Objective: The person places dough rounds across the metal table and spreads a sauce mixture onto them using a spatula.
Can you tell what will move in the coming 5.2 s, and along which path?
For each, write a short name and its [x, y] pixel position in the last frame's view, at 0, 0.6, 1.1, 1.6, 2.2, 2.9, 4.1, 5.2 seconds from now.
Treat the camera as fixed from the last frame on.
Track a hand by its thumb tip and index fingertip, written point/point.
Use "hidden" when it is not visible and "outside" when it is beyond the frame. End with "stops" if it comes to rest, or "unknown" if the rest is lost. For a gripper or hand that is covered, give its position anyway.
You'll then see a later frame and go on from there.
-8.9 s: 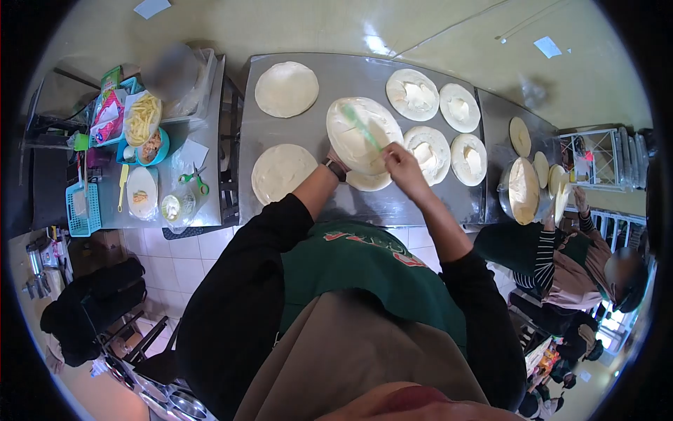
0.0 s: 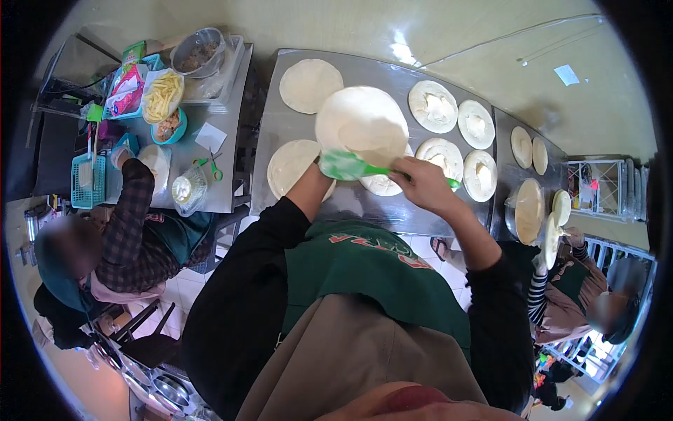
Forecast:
green spatula: [376, 171] [445, 133] [424, 124] [401, 149] [357, 175] [410, 179] [419, 186] [432, 188]
dough round with white sauce: hidden hidden hidden [347, 132] [357, 137] [352, 136] [364, 127] [378, 91]
right hand: [395, 175]/[396, 171] [464, 139]/[462, 135] [438, 129]/[439, 124] [413, 174]/[412, 173] [385, 182]/[382, 179] [424, 183]/[426, 180] [434, 203]/[432, 203] [443, 205]/[440, 207]

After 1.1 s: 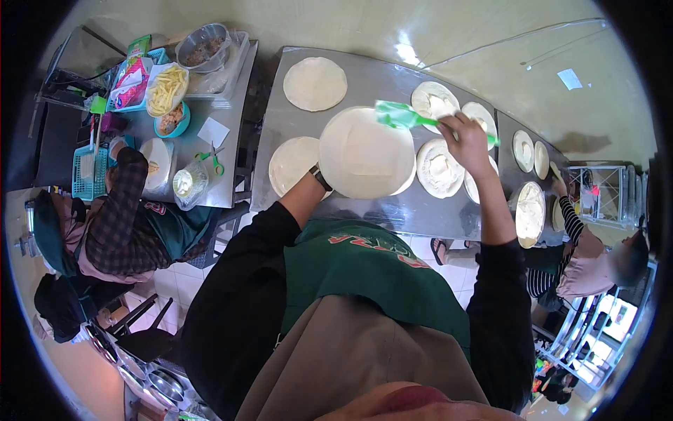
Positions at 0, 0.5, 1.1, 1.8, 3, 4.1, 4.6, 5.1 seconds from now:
green spatula: [427, 122] [403, 148] [358, 172] [411, 176] [421, 185] [434, 188] [436, 203] [412, 193]
dough round with white sauce: hidden [349, 130] [359, 134] [354, 134] [367, 126] [382, 91] stops
dough round with white sauce: [406, 181] [406, 181] [406, 181] [406, 181] [406, 181] [406, 181] [401, 144] [396, 158]
right hand: [440, 127]/[442, 123] [415, 173]/[414, 172] [386, 179]/[383, 176] [426, 181]/[428, 178] [435, 202]/[433, 203] [444, 205]/[441, 207] [444, 221]/[441, 220] [427, 203]/[425, 195]

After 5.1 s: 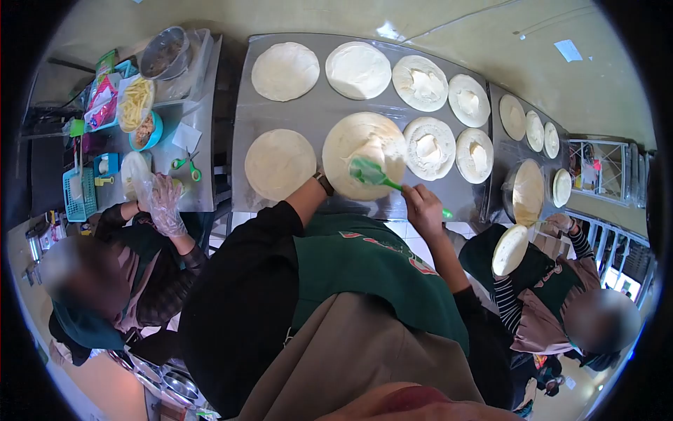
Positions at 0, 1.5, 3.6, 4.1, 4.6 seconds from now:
green spatula: [392, 185] [406, 188] [398, 267] [388, 218] [360, 240]
dough round with white sauce: [365, 156] [324, 154] hidden hidden hidden
left hand: [335, 139]/[357, 136] [312, 133]/[337, 130] unknown
right hand: [409, 195]/[406, 187] [413, 207]/[411, 198] [412, 272]/[411, 270] [393, 243]/[391, 243] [376, 253]/[375, 250]

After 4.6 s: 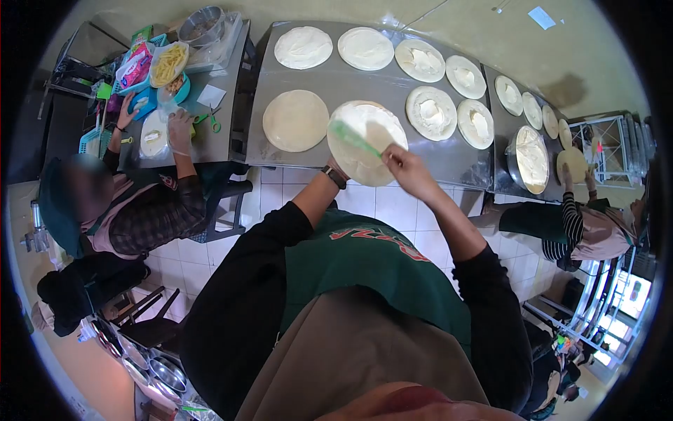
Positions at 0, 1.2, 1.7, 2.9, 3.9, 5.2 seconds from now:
green spatula: [370, 148] [422, 213] [426, 201] [464, 101] [478, 140] [433, 159]
dough round with white sauce: hidden hidden hidden [441, 106] [432, 128] hidden
right hand: [387, 161]/[386, 160] [435, 225]/[434, 225] [443, 208]/[442, 210] [472, 115]/[468, 115] [492, 148]/[492, 142] [450, 160]/[449, 162]

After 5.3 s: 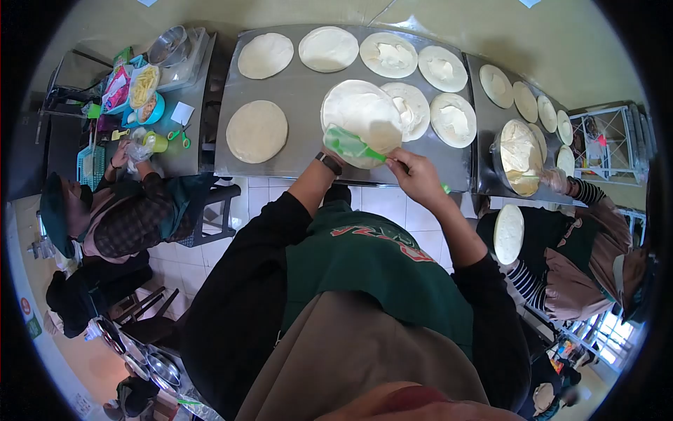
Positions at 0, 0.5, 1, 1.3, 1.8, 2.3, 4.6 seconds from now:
green spatula: [376, 157] [432, 148] [426, 109] [415, 177] [399, 162] [371, 151] [384, 148]
dough round with white sauce: hidden hidden [369, 135] [347, 120] [345, 114] [361, 119] [354, 121]
right hand: [391, 165]/[392, 164] [450, 156]/[448, 149] [436, 123]/[438, 118] [436, 179]/[436, 179] [410, 182]/[409, 184] [387, 160]/[389, 157] [399, 170]/[399, 171]

